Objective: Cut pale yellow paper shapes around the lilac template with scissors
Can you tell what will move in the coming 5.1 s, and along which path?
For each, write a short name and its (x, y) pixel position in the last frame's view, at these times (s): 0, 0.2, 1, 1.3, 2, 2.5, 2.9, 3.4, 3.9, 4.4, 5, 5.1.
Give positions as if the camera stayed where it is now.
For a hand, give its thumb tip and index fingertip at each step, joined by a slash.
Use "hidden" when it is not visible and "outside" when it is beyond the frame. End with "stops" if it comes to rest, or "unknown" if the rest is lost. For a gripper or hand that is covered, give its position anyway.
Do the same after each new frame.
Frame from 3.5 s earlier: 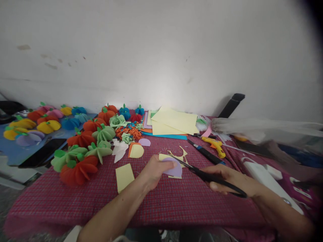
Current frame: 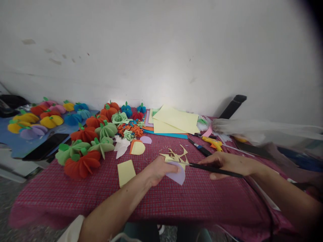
black-handled scissors: hidden (206, 168) (191, 157) (181, 158) (179, 159) (190, 145) (185, 148) (183, 149) (207, 182) (198, 180) (188, 172) (188, 172)
lilac paper template: (177, 173) (177, 173) (177, 173) (179, 176) (180, 177) (176, 154) (172, 157) (171, 158) (167, 156) (168, 157) stops
pale yellow rounded paper piece: (171, 159) (170, 159) (172, 161) (172, 162) (173, 163) (176, 144) (171, 146) (170, 148) (166, 146) (167, 146) stops
left hand: (182, 172)/(184, 165) (181, 171)/(184, 165) (182, 171)/(183, 165) (184, 173)/(183, 169) (186, 174)/(184, 171) (177, 152)/(176, 147) (174, 150)/(174, 147) (174, 151)/(172, 149) (171, 148)/(168, 148) (171, 150)/(169, 149) (173, 152)/(171, 151) (173, 152)/(171, 151)

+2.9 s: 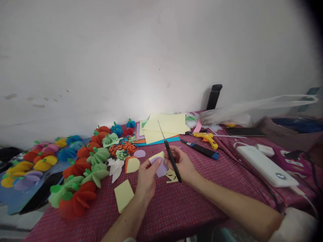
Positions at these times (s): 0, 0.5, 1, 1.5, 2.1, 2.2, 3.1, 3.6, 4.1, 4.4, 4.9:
black-handled scissors: (170, 154) (169, 155) (199, 182) (190, 182) (179, 177) (179, 177) (179, 177) (181, 177) (185, 176) stops
lilac paper template: (160, 167) (160, 168) (156, 167) (157, 168) (158, 170) (158, 170) (159, 171) (160, 171) (163, 173) stops
left hand: (161, 160)/(161, 156) (161, 160)/(161, 158) (158, 158)/(157, 158) (158, 160)/(158, 159) (160, 161)/(160, 160) (160, 162)/(160, 161) (160, 162)/(160, 162) (162, 163)/(162, 162) (166, 164)/(165, 164) (167, 166)/(166, 165) (168, 167)/(167, 166)
right hand: (164, 162)/(166, 151) (162, 164)/(165, 152) (207, 198)/(193, 186) (193, 195)/(185, 189) (178, 188)/(173, 182) (178, 189)/(173, 182) (178, 187)/(172, 180) (181, 186)/(177, 185) (187, 188)/(180, 183) (184, 187)/(176, 179) (185, 186)/(179, 182)

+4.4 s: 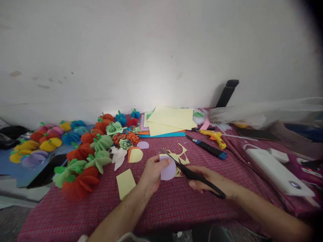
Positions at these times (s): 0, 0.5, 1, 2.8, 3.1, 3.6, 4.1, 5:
black-handled scissors: (189, 173) (191, 173) (196, 171) (198, 168) (200, 166) (199, 164) (191, 165) (177, 148)
lilac paper template: (168, 169) (168, 170) (169, 171) (171, 175) (171, 176) (171, 176) (164, 163) (166, 164)
left hand: (173, 161)/(171, 159) (174, 161)/(172, 161) (176, 163)/(174, 163) (179, 168)/(178, 166) (179, 169)/(178, 168) (179, 169)/(177, 169) (167, 155)/(167, 157) (169, 156)/(169, 152)
right hand: (190, 184)/(181, 174) (191, 183)/(184, 178) (197, 182)/(187, 177) (201, 180)/(194, 178) (203, 178)/(195, 176) (203, 174)/(200, 175) (192, 175)/(182, 169) (171, 157)/(170, 147)

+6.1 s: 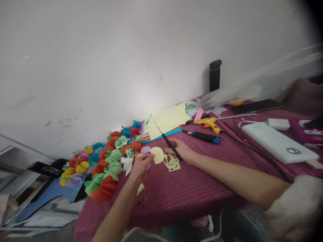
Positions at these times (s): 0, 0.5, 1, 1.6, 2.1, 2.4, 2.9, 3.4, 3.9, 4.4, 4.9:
black-handled scissors: (169, 143) (169, 144) (172, 146) (190, 142) stops
lilac paper template: (146, 161) (129, 168) (128, 161) (159, 159) (166, 160) (166, 161) (167, 161) (167, 162) (166, 160) (168, 150) (166, 152)
pale yellow rounded paper piece: (157, 155) (140, 160) stops
pale yellow paper rectangle: (140, 188) (140, 188) (140, 188) (140, 188) (140, 188) (140, 188) (137, 186) (137, 184) (124, 182) (157, 142) (158, 144)
left hand: (153, 154)/(152, 160) (135, 161)/(133, 166) (129, 155)/(132, 157) (155, 158)/(153, 155) (129, 177)/(127, 175) (132, 187)/(131, 175) (131, 186)/(142, 176) (131, 185)/(138, 179) (118, 182)/(122, 181) (156, 145)/(157, 148) (160, 146)/(157, 142)
right hand: (166, 150)/(166, 144) (167, 150)/(165, 146) (177, 151)/(175, 142) (168, 150)/(168, 150) (165, 157)/(168, 160) (166, 158)/(168, 160) (165, 159)/(168, 161) (166, 159)/(168, 161) (165, 157)/(167, 159) (167, 148)/(166, 150) (166, 149)/(167, 151)

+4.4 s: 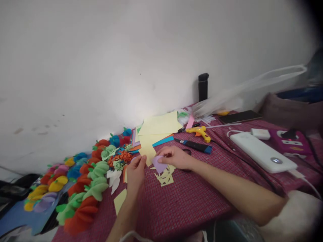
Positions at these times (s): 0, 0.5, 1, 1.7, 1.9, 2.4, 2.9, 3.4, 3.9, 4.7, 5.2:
pale yellow paper rectangle: (148, 154) (148, 154) (152, 158) (145, 155) (146, 157) (146, 155) (148, 154) (147, 155) (145, 155) (142, 161) (140, 159)
left hand: (147, 158)/(148, 161) (151, 159)/(148, 153) (154, 163)/(157, 160) (147, 158)/(148, 156) (147, 158)/(148, 156) (147, 158)/(148, 157) (149, 159)/(149, 158) (149, 159)/(149, 158) (147, 158)/(147, 157) stops
right hand: (158, 161)/(158, 163) (158, 162)/(158, 164) (162, 164)/(158, 164) (161, 161)/(159, 162) (160, 165)/(157, 166) (160, 165)/(157, 166) (160, 165)/(156, 164) (160, 167)/(156, 167) (160, 167)/(157, 167) (158, 177)/(153, 178) (158, 172)/(155, 174)

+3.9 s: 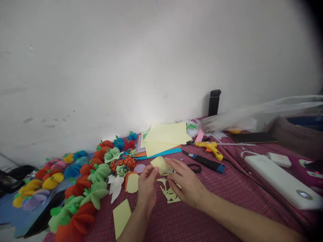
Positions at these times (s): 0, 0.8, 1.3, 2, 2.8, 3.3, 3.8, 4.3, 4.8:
lilac paper template: (167, 176) hidden hidden (173, 180) (176, 184) (177, 166) (172, 174) stops
pale yellow paper rectangle: (161, 165) (157, 172) (157, 168) (161, 169) (165, 172) (162, 169) (166, 169) (167, 168) (168, 167)
left hand: (158, 168)/(156, 166) (157, 168)/(157, 165) (155, 168)/(155, 166) (156, 168)/(155, 168) (160, 170)/(159, 169) (158, 168)/(158, 164) (165, 172)/(167, 165) (168, 173)/(170, 168) (170, 174)/(170, 168)
right hand: (172, 180)/(168, 179) (169, 192)/(163, 191) (170, 186)/(166, 187) (169, 170)/(168, 178) (170, 173)/(170, 178) (176, 162)/(173, 162) (172, 172)/(170, 160) stops

